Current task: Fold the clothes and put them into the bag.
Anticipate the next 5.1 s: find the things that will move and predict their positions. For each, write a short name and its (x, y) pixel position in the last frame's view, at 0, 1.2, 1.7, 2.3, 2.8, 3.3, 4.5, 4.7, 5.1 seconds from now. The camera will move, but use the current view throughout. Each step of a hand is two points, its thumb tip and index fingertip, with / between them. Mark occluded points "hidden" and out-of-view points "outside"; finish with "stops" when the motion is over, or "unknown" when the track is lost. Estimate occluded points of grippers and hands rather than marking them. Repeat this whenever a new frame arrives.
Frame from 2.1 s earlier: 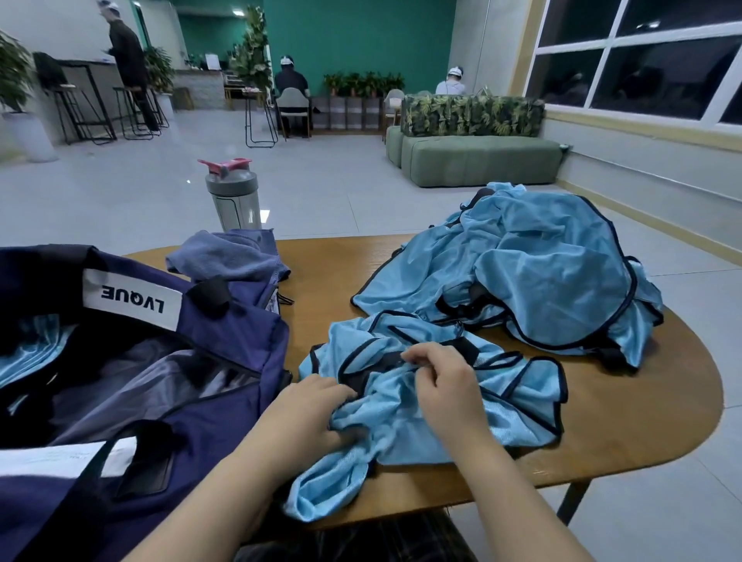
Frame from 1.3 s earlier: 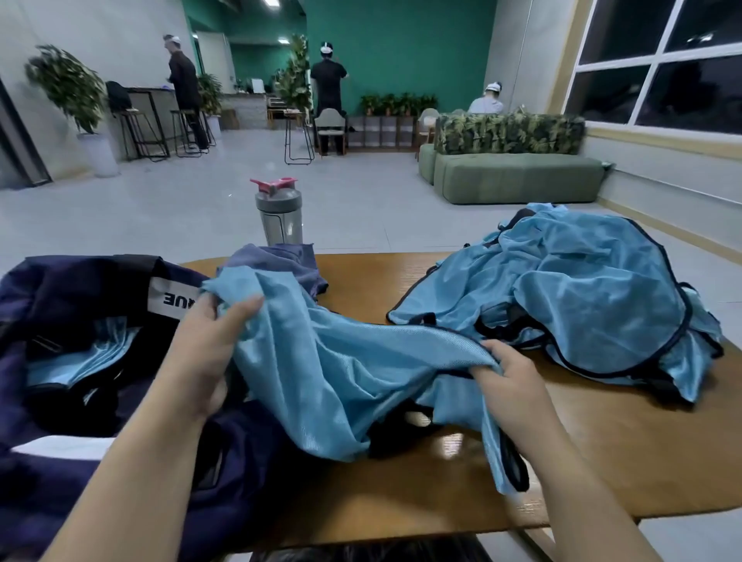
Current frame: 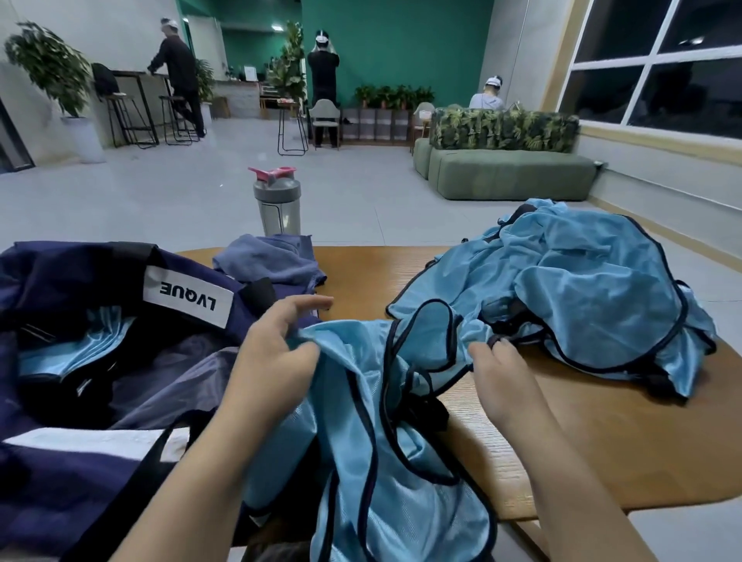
light blue vest with black trim: (383, 423) (387, 432) (390, 429) (398, 424) (403, 259) (410, 349) (422, 385) (417, 384) (399, 413)
left hand: (309, 343)/(338, 303) (380, 326)/(377, 331) (384, 370)/(398, 287) (387, 322)/(389, 273) (443, 77)/outside (399, 245)/(390, 180) (419, 275)/(413, 268) (450, 456)/(455, 378) (355, 366)/(399, 355)
right hand: (473, 342)/(473, 368) (441, 313)/(433, 286) (442, 328)/(436, 290) (462, 331)/(466, 264) (516, 104)/outside (481, 248)/(471, 201) (506, 251)/(495, 245) (525, 274)/(506, 266) (429, 313)/(455, 345)

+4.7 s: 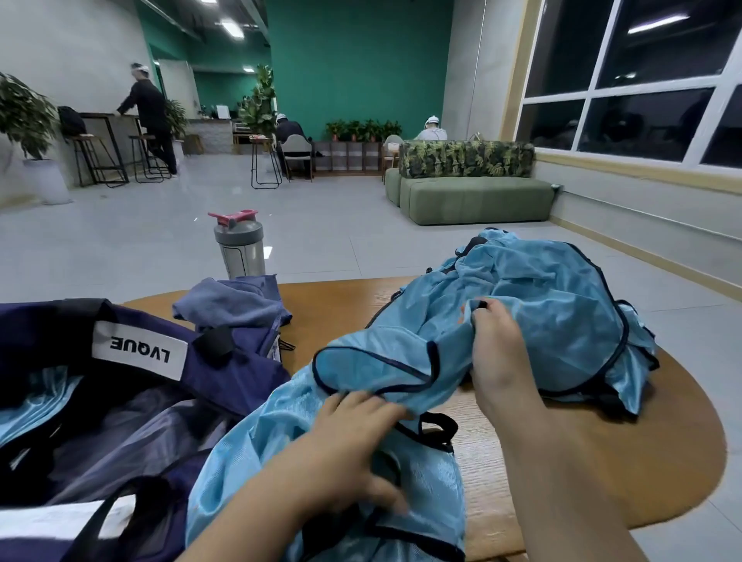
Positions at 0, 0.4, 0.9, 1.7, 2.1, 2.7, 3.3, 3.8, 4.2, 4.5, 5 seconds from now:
light blue vest with black trim: (371, 429) (351, 463) (317, 468) (315, 476) (325, 476) (315, 464) (315, 467) (319, 475) (302, 474) (310, 471) (323, 471)
left hand: (407, 503)/(411, 418) (308, 416)/(350, 402) (259, 364)/(289, 343) (318, 373)/(312, 336) (349, 377)/(327, 336) (299, 349)/(275, 307) (279, 353)/(295, 332) (292, 361)/(287, 338) (253, 352)/(253, 327) (275, 346)/(276, 328) (251, 369)/(288, 334)
right hand: (467, 312)/(448, 307) (377, 357)/(403, 388) (325, 391)/(322, 393) (343, 349)/(334, 346) (350, 333)/(350, 333) (342, 345)/(344, 326) (346, 341)/(346, 323) (372, 324)/(368, 323) (364, 318)/(353, 308) (324, 340)/(328, 332) (375, 322)/(367, 320)

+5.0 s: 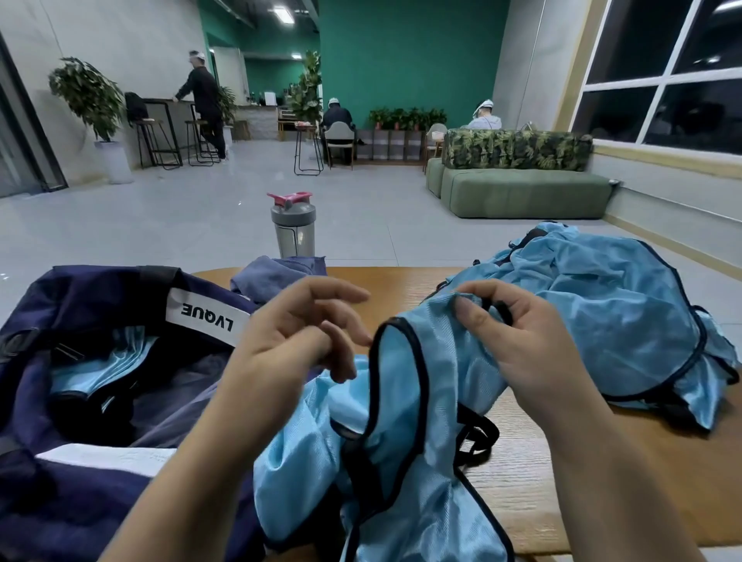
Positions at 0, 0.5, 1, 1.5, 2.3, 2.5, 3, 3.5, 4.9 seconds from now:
light blue vest with black trim: (394, 440) (407, 467) (417, 463) (411, 448) (417, 455) (417, 462) (396, 444) (401, 316) (421, 58)
left hand: (330, 337)/(371, 305) (450, 394)/(478, 392) (463, 376)/(459, 385) (383, 329)/(399, 336) (427, 358)/(401, 358) (419, 354)/(391, 363) (416, 346)/(396, 357) (424, 127)/(415, 139) outside
right hand: (450, 302)/(443, 300) (418, 340)/(416, 340) (465, 280)/(466, 312) (439, 330)/(433, 341) (424, 342)/(390, 334) (410, 365)/(395, 352) (460, 338)/(434, 340) (474, 147)/(452, 157) outside

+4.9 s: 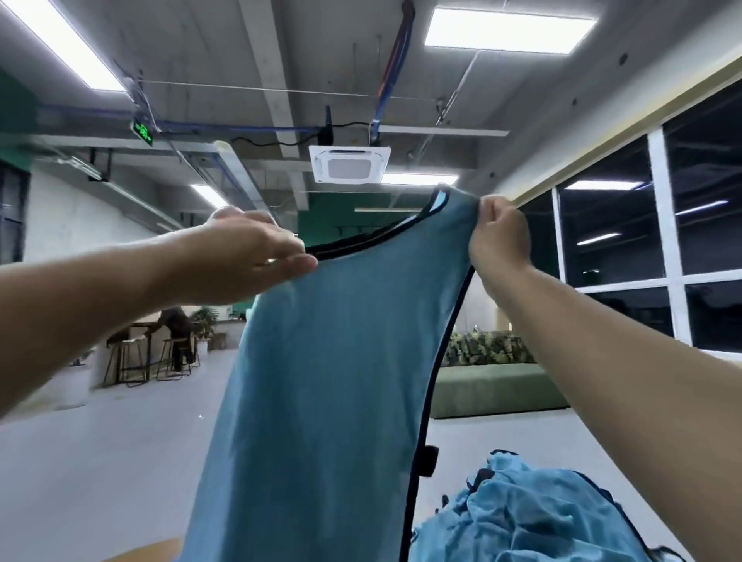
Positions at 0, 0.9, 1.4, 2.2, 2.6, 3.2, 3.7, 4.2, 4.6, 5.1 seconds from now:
light blue vest with black trim: (336, 406) (413, 407) outside outside outside outside outside outside outside outside
left hand: (318, 263)/(292, 284) (326, 273)/(303, 267) (304, 550)/(302, 536) outside outside outside (316, 551)/(320, 551) outside outside outside
right hand: (490, 216)/(468, 216) (452, 171)/(444, 176) (401, 436)/(397, 436) outside outside outside (414, 559)/(416, 557) outside outside outside

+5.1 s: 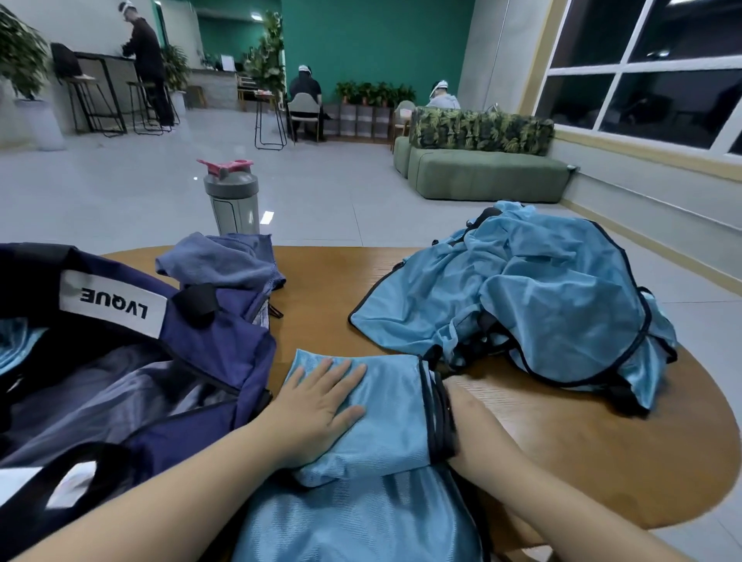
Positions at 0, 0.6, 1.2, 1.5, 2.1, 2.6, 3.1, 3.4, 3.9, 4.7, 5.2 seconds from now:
light blue vest with black trim: (371, 458) (378, 458) (379, 469) (376, 472) (374, 483) (373, 482) (371, 472) (368, 471) (374, 410) (380, 449) (373, 427)
left hand: (358, 413)/(366, 356) (359, 411)/(369, 363) (411, 405)/(399, 369) (383, 448)/(386, 403) (350, 414)/(384, 378) (383, 433)/(366, 447) (347, 348)/(331, 358) (343, 348)/(322, 350) (312, 308)/(303, 305) (342, 401)/(357, 409) (325, 480)/(350, 434)
right hand: (426, 419)/(414, 394) (440, 354)/(423, 349) (465, 370)/(454, 372) (408, 483)/(380, 422) (474, 424)/(434, 410) (460, 396)/(431, 403) (412, 359)/(409, 360) (422, 380)/(434, 367) (443, 317)/(449, 302) (474, 470)/(428, 447) (444, 443)/(418, 433)

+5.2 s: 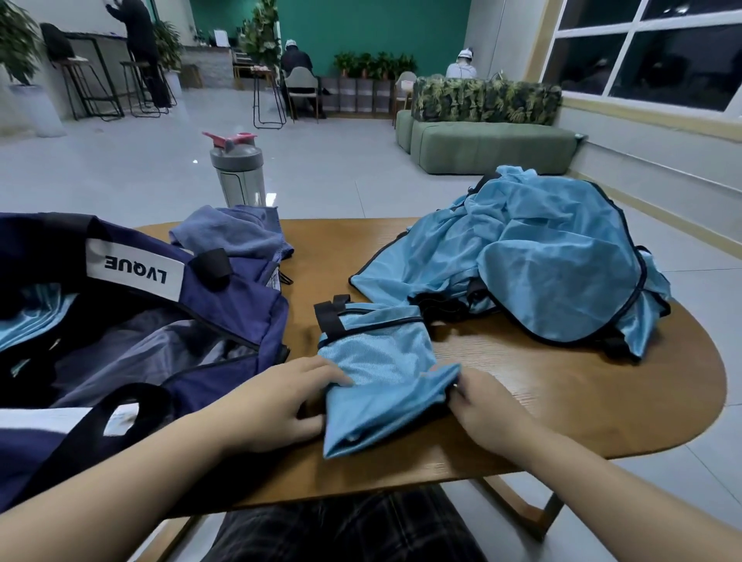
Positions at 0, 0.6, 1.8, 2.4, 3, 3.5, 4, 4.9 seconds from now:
light blue vest with black trim: (380, 373) (371, 379) (186, 389) (80, 332) (2, 285) outside outside outside
navy duffel bag: (128, 353) (128, 353) (128, 353) (125, 366) (75, 359) (90, 353) (85, 354) (99, 372)
left hand: (339, 416)/(360, 378) (331, 354)/(313, 359) (105, 348)/(146, 284) outside outside outside outside outside
right hand: (446, 387)/(422, 379) (397, 358)/(414, 344) (172, 356)/(164, 350) (89, 313)/(99, 304) (35, 274)/(30, 271) outside/(53, 287) outside outside

